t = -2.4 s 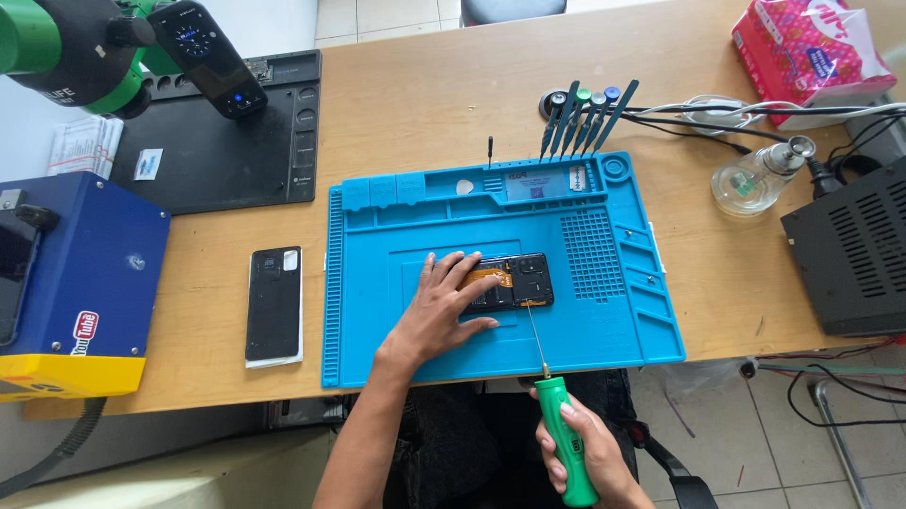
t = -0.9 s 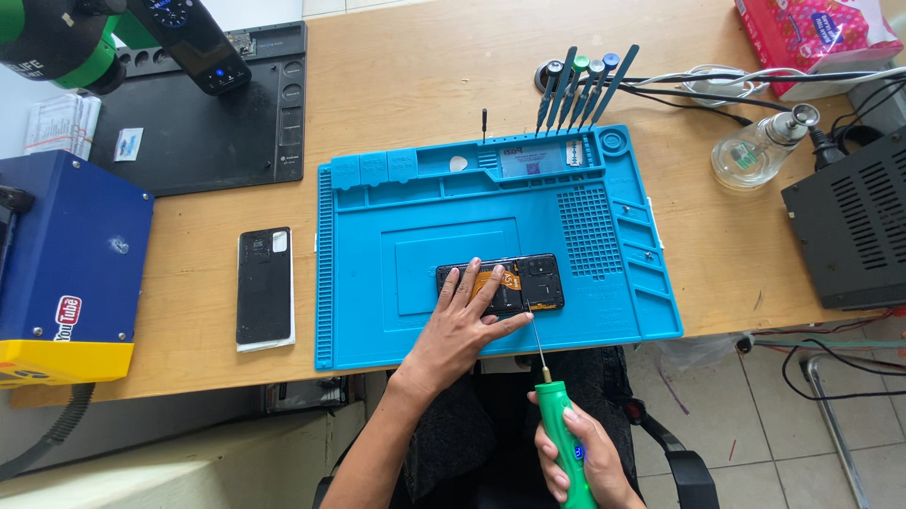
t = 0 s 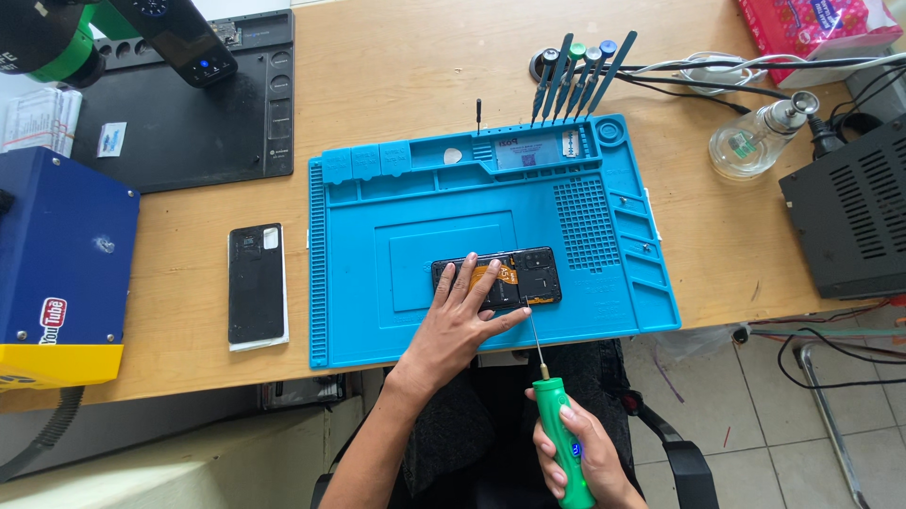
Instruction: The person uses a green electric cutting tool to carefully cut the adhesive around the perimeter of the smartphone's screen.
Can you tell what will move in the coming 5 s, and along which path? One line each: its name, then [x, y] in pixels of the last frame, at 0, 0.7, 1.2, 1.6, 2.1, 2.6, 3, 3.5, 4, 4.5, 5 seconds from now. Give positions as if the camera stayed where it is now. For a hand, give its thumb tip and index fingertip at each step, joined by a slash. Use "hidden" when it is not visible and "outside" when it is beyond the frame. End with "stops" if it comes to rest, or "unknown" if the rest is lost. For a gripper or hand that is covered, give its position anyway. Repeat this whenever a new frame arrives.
green electric cutting tool: [559, 428] [559, 428] [562, 428] [566, 428] [570, 428] [575, 428] stops
left hand: [484, 320]/[532, 305] [487, 321]/[531, 306] [486, 321]/[533, 305] [478, 329]/[536, 306] [484, 335]/[541, 304] [489, 336]/[550, 310] [495, 337]/[555, 310] [506, 341]/[558, 307] stops
right hand: [558, 407]/[526, 393] [557, 405]/[525, 393] [560, 407]/[529, 393] [565, 406]/[532, 393] [569, 403]/[537, 390] [574, 404]/[541, 388] [577, 402]/[544, 389] [580, 402]/[546, 387] stops

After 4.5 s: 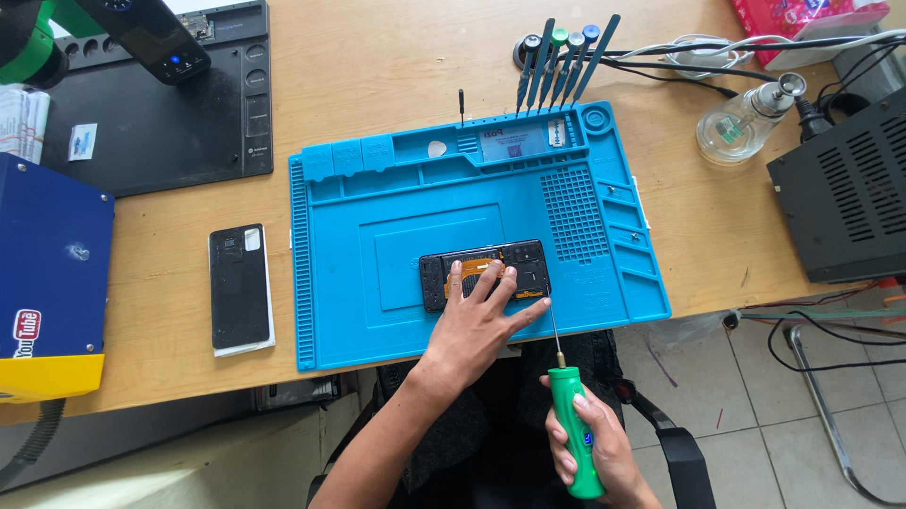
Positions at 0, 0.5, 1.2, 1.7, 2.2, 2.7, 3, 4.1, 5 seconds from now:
green electric cutting tool: [573, 418] [573, 418] [582, 413] [583, 404] [581, 397] [572, 396] [571, 396] [560, 400] [559, 425]
opened smartphone with orange flex cable: [484, 276] [485, 277] [485, 275] [483, 277] [483, 275] [483, 275] [484, 275] [485, 275] [472, 307]
left hand: [492, 333]/[550, 298] [496, 333]/[551, 297] [501, 338]/[551, 293] [515, 348]/[550, 289] [514, 347]/[549, 287] [503, 331]/[545, 284] [513, 343]/[547, 285] [523, 309]/[518, 254] [507, 333]/[525, 297]
right hand: [573, 395]/[540, 380] [573, 393]/[542, 378] [582, 386]/[546, 374] [586, 376]/[544, 366] [584, 369]/[542, 361] [574, 369]/[537, 360] [574, 369]/[537, 358] [558, 373]/[527, 361] [556, 399]/[526, 387]

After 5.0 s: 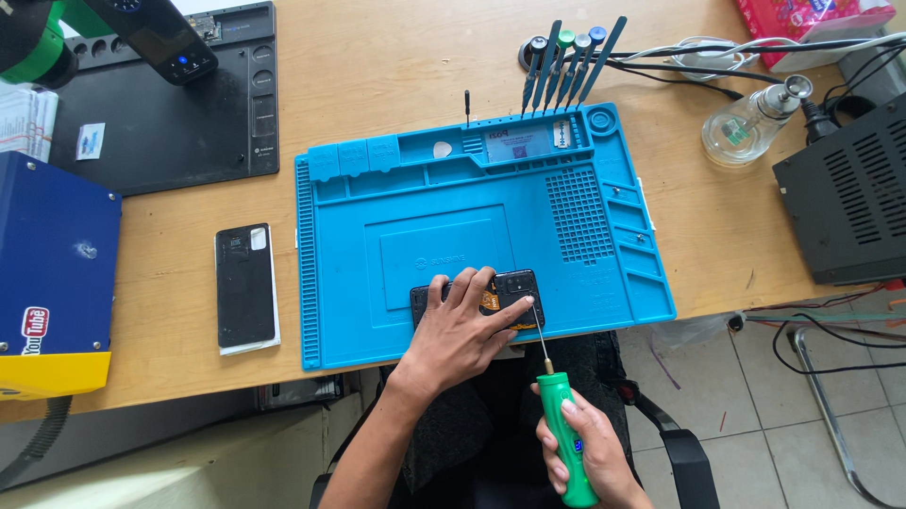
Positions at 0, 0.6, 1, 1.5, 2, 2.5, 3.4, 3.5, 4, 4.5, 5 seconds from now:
green electric cutting tool: [563, 426] [564, 425] [563, 425] [562, 423] [574, 420] [565, 436] [574, 444] [572, 445] [570, 434] stops
left hand: [511, 333]/[530, 297] [512, 331]/[533, 296] [513, 333]/[533, 296] [512, 333]/[533, 296] [513, 334]/[531, 301] [515, 337]/[530, 310] [505, 341]/[541, 316] stops
right hand: [560, 400]/[530, 388] [561, 400]/[530, 384] [561, 400]/[530, 385] [560, 404]/[532, 380] [574, 399]/[545, 379] [561, 414]/[533, 397] [572, 423]/[542, 402] [569, 426]/[539, 404] [567, 413]/[537, 394] stops

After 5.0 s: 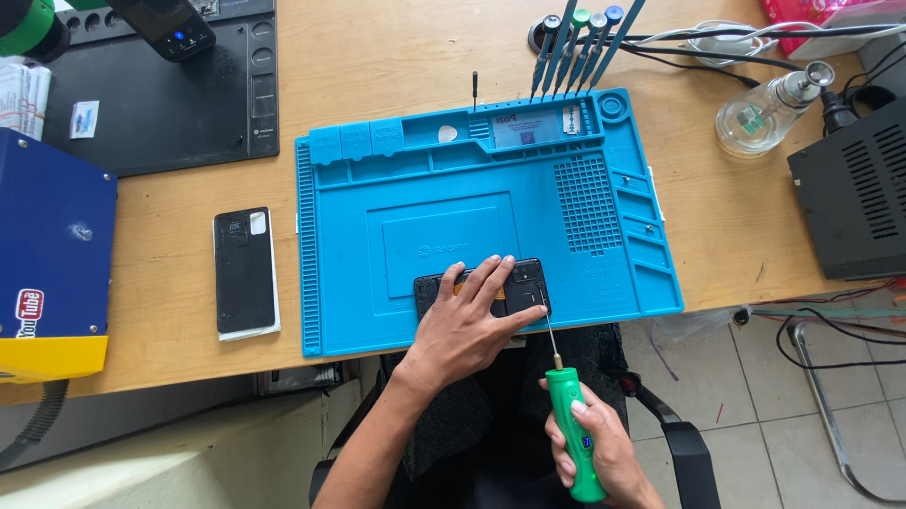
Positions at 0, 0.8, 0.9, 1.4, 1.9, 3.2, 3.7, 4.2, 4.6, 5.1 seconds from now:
left hand: [514, 330]/[544, 305] [518, 332]/[546, 303] [518, 332]/[546, 303] [518, 331]/[547, 302] [518, 332]/[547, 303] [518, 331]/[547, 302] [518, 334]/[547, 303] [503, 329]/[537, 303] [507, 337]/[523, 300] [514, 335]/[532, 298]

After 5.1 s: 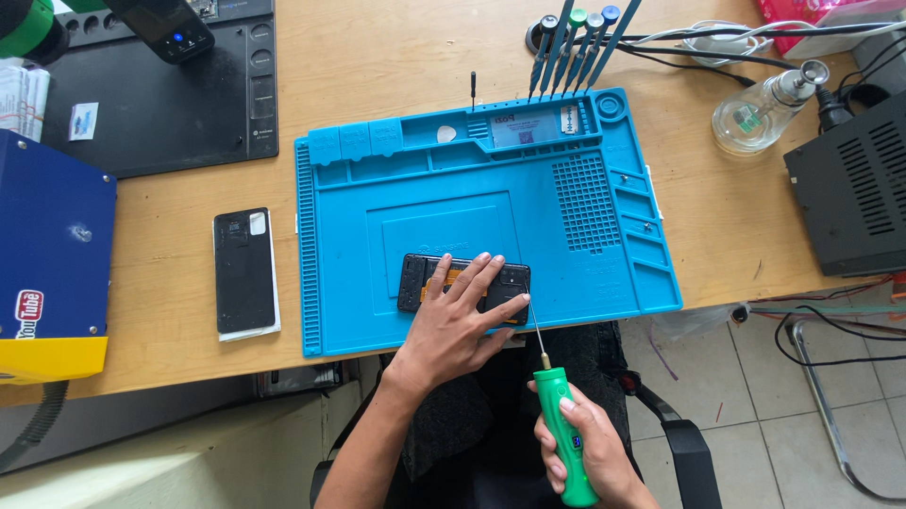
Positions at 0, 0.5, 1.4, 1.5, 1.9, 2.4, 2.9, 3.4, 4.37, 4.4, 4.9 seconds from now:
green electric cutting tool: [562, 423] [559, 414] [553, 409] [551, 408] [551, 408] [548, 408] [543, 406] [538, 403] [563, 417] [561, 417] [567, 399]
left hand: [514, 333]/[531, 296] [517, 334]/[531, 293] [517, 334]/[531, 293] [517, 333]/[531, 292] [517, 335]/[531, 292] [517, 335]/[530, 292] [516, 334]/[530, 291] [517, 332]/[523, 289] [523, 317]/[524, 285] stops
right hand: [558, 399]/[527, 386] [555, 389]/[525, 375] [550, 387]/[525, 371] [546, 386]/[523, 370] [546, 387]/[523, 369] [543, 386]/[522, 370] [539, 388]/[521, 371] [533, 388]/[519, 374] [559, 392]/[528, 380] [559, 392]/[528, 380] [567, 375]/[536, 363]

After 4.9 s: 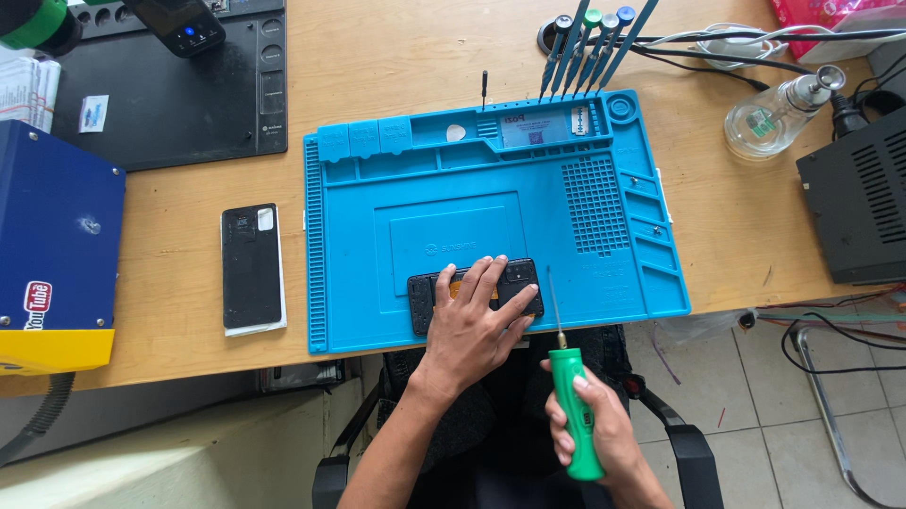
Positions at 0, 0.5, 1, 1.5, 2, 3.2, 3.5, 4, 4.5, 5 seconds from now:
green electric cutting tool: [573, 402] [594, 403] [589, 425] [593, 425] [602, 426] [610, 435] [658, 468] [620, 385] [609, 370] [605, 372]
left hand: [530, 317]/[532, 287] [546, 329]/[526, 292] [521, 320]/[534, 315] [499, 335]/[500, 337] [507, 341]/[508, 336] [510, 347]/[510, 338] [499, 329]/[499, 328] [493, 319]/[484, 311] [332, 179]/[330, 168] [327, 185]/[325, 165]
right hand: [573, 377]/[542, 365] [597, 383]/[559, 363] [570, 424]/[555, 398] [585, 446]/[576, 398] [592, 449]/[589, 393] [602, 457]/[596, 406] [652, 489]/[642, 436] [609, 406]/[608, 363] [597, 387]/[597, 350] [593, 389]/[593, 350]

